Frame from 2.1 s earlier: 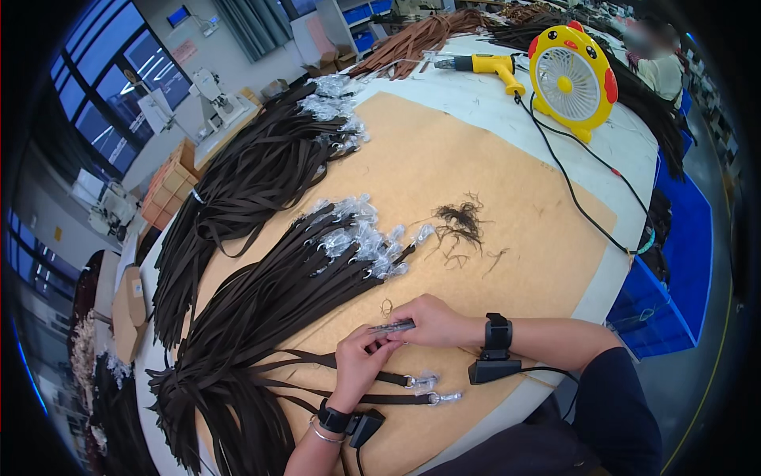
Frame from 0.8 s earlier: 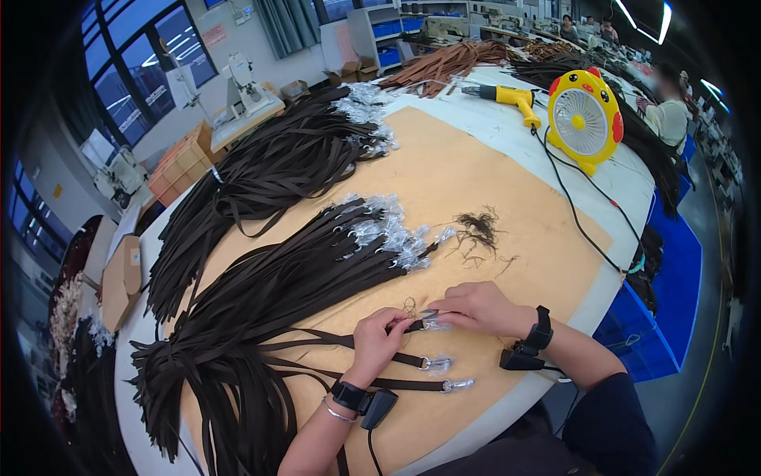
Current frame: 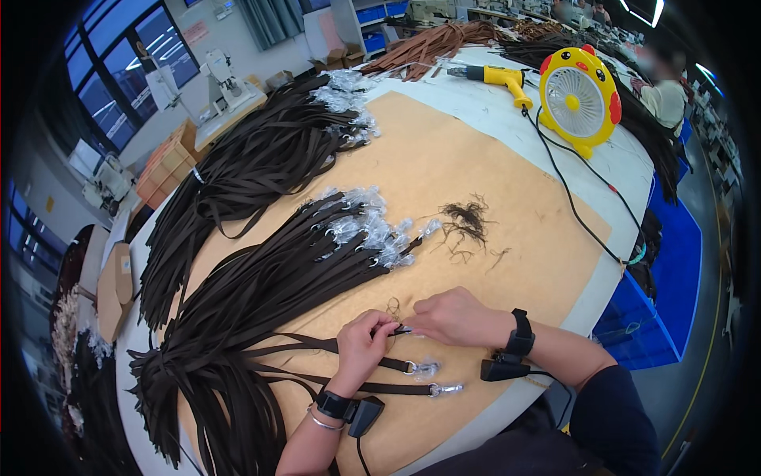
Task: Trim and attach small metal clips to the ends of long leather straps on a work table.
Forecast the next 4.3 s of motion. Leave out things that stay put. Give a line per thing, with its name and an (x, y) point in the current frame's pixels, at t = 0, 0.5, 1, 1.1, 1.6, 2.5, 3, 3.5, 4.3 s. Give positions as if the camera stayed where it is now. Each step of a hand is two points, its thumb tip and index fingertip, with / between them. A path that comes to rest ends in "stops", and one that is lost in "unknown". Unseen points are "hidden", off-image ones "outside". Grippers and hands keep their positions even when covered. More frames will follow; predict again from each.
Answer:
small metal thread snips: (404, 328) (403, 328) (424, 307) (440, 282) (393, 276) (427, 286) (465, 223) (471, 211) (408, 261)
dark leather strap with clip: (332, 345) (334, 345) (336, 347) (361, 340) (361, 340) (361, 340) (361, 340) (339, 358) (371, 371)
dark leather strap with clip: (390, 363) (390, 363) (390, 363) (390, 363) (390, 363) (390, 363) (390, 363) (391, 386) (384, 383)
loose dark thread: (394, 307) (394, 307) (394, 305) (406, 300) (414, 290) (429, 269) (456, 243) hidden hidden
left hand: (394, 324)/(389, 322) (387, 324)/(384, 325) (388, 316)/(392, 305) (392, 313)/(400, 298) (362, 332)/(373, 311) (309, 329)/(305, 326) (422, 297)/(437, 276) (405, 365)/(407, 360) (360, 298)/(362, 283)
right hand: (418, 335)/(410, 325) (414, 336)/(406, 326) (421, 315)/(418, 306) (432, 293)/(430, 284) (394, 287)/(393, 296) (427, 292)/(426, 292) (463, 231)/(456, 236) (464, 219)/(454, 221) (414, 274)/(407, 266)

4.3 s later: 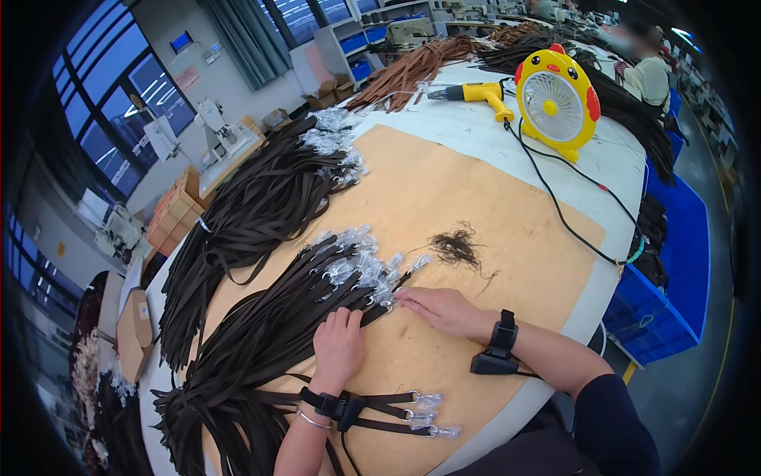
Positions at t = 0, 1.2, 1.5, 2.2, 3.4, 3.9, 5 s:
small metal thread snips: (402, 294) (410, 314) (407, 340) hidden hidden hidden (425, 336)
dark leather strap with clip: (363, 319) (380, 359) (379, 357) stops
left hand: (362, 331)/(361, 318) (391, 363)/(385, 347) (392, 355)/(394, 344) (389, 350)/(391, 348) (388, 355)/(387, 350) (388, 349)/(387, 346) (382, 343)/(380, 340)
right hand: (408, 305)/(402, 298) (409, 315)/(407, 309) (415, 349)/(417, 338) (419, 350)/(419, 347) (408, 354)/(412, 346) (408, 355)/(410, 348) (418, 345)/(423, 335)

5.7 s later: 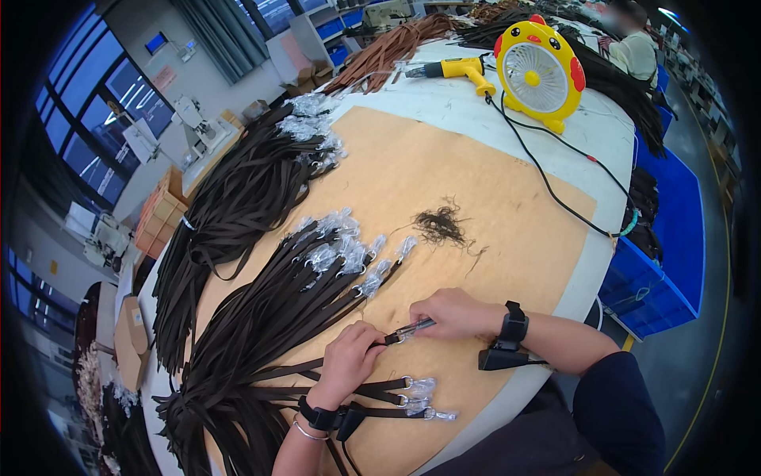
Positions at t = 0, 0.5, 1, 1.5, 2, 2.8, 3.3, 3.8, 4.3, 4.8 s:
small metal thread snips: (415, 327) (410, 307) (412, 315) (412, 312) (410, 307) (419, 342) (396, 344) stops
dark leather strap with clip: (375, 344) (364, 328) (362, 330) (366, 330) (361, 328) (371, 347) (368, 351) (367, 352) (370, 353) (374, 353)
left hand: (383, 348)/(381, 341) (377, 352)/(376, 344) (367, 330)/(359, 328) (364, 337)/(370, 331) (364, 350)/(371, 345) (387, 338)/(385, 337) (387, 340)/(384, 343) (385, 341)/(386, 345) (376, 341)/(379, 346) (373, 336)/(378, 338)
right hand: (417, 336)/(418, 323) (410, 318)/(409, 307) (414, 318)/(408, 310) (410, 319)/(406, 312) (408, 314)/(407, 306) (423, 339)/(417, 331) (407, 351)/(409, 338) (406, 351)/(412, 342) (402, 351)/(400, 342) (406, 346)/(402, 338)

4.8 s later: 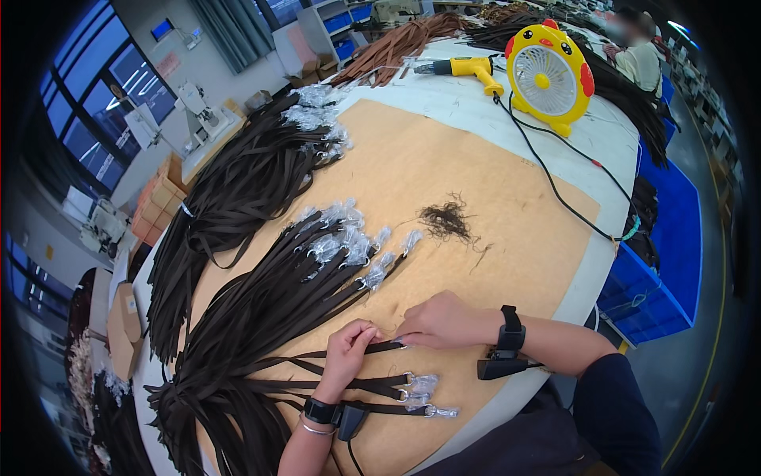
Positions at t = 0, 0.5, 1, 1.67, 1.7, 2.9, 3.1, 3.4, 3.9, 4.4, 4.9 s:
small metal thread snips: (398, 338) (426, 265) (394, 294) (401, 289) (404, 284) (424, 248) (418, 280) hidden hidden hidden (435, 262)
dark leather strap with clip: (376, 347) (386, 345) (384, 344) (389, 343) (390, 342) (379, 424) stops
dark leather strap with clip: hidden hidden hidden hidden hidden (360, 305) (384, 318) (382, 311) (400, 312) (404, 318) (400, 308)
left hand: (373, 331)/(378, 333) (394, 334)/(395, 303) (390, 344)/(388, 316) (413, 349)/(400, 315) (411, 350)/(399, 316) (352, 303)/(361, 309) (377, 329)/(377, 332) (397, 311)/(393, 299) (403, 317)/(404, 303) (409, 321)/(410, 310) (396, 311)/(395, 305)
right hand: (407, 341)/(403, 333) (424, 274)/(425, 268) (393, 301)/(386, 311) (400, 299)/(392, 302) (404, 293)/(398, 295) (424, 261)/(425, 265) (413, 278)/(411, 278) (410, 293)/(411, 293) (396, 276)/(411, 271) (400, 268)/(416, 262) (422, 275)/(430, 267)

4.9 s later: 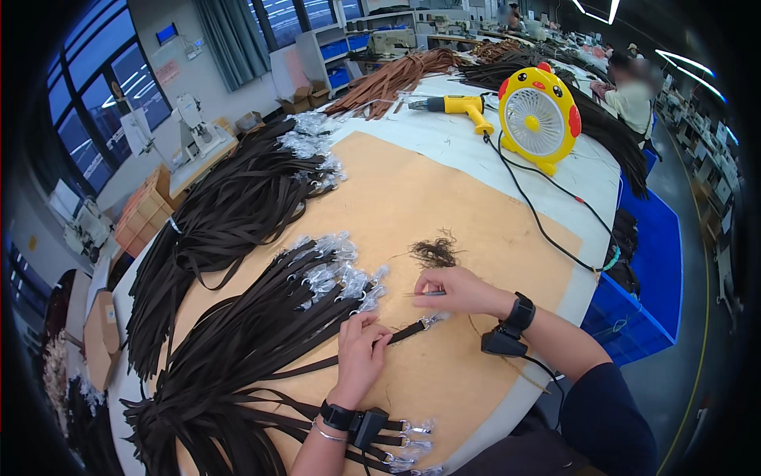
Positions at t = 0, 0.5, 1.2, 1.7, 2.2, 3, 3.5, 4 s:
small metal thread snips: (429, 293) (433, 310) (424, 319) hidden hidden hidden hidden hidden
left hand: (390, 340)/(389, 334) (412, 334)/(406, 330) (410, 333)/(404, 331) (408, 327)/(403, 327) (395, 327)/(391, 324) (407, 329)/(409, 327) (402, 329)/(403, 326) (400, 323)/(401, 320)
right hand: (417, 305)/(424, 298) (427, 319)/(432, 310) (429, 334)/(434, 324) (433, 332)/(435, 326) (432, 330)/(437, 328) (431, 333)/(437, 329) (428, 332)/(435, 329) (425, 335)/(431, 332)

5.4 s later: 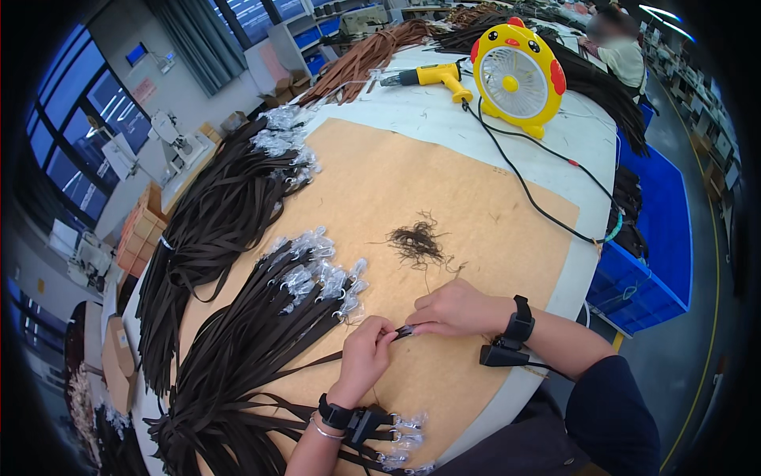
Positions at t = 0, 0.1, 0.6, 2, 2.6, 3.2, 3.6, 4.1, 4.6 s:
small metal thread snips: (405, 330) (406, 330) (411, 326) (399, 260) (398, 305) (397, 319) (395, 316) (386, 338) (386, 340)
dark leather strap with clip: (385, 339) (386, 339) (386, 339) (380, 363) (394, 405) stops
dark leather strap with clip: hidden hidden hidden (314, 335) (335, 350) (358, 354) (369, 349) stops
left hand: (394, 335)/(391, 331) (393, 333)/(391, 330) (390, 331)/(388, 329) (358, 374)/(355, 366) (345, 350)/(336, 343) (375, 346)/(369, 338) (378, 339)/(375, 338) stops
right hand: (418, 334)/(412, 324) (417, 335)/(412, 325) (415, 335)/(409, 327) (393, 274)/(390, 291) (388, 312)/(390, 314) (390, 334)/(396, 322) (388, 325)/(386, 317) (397, 346)/(401, 338) (396, 345)/(400, 337)

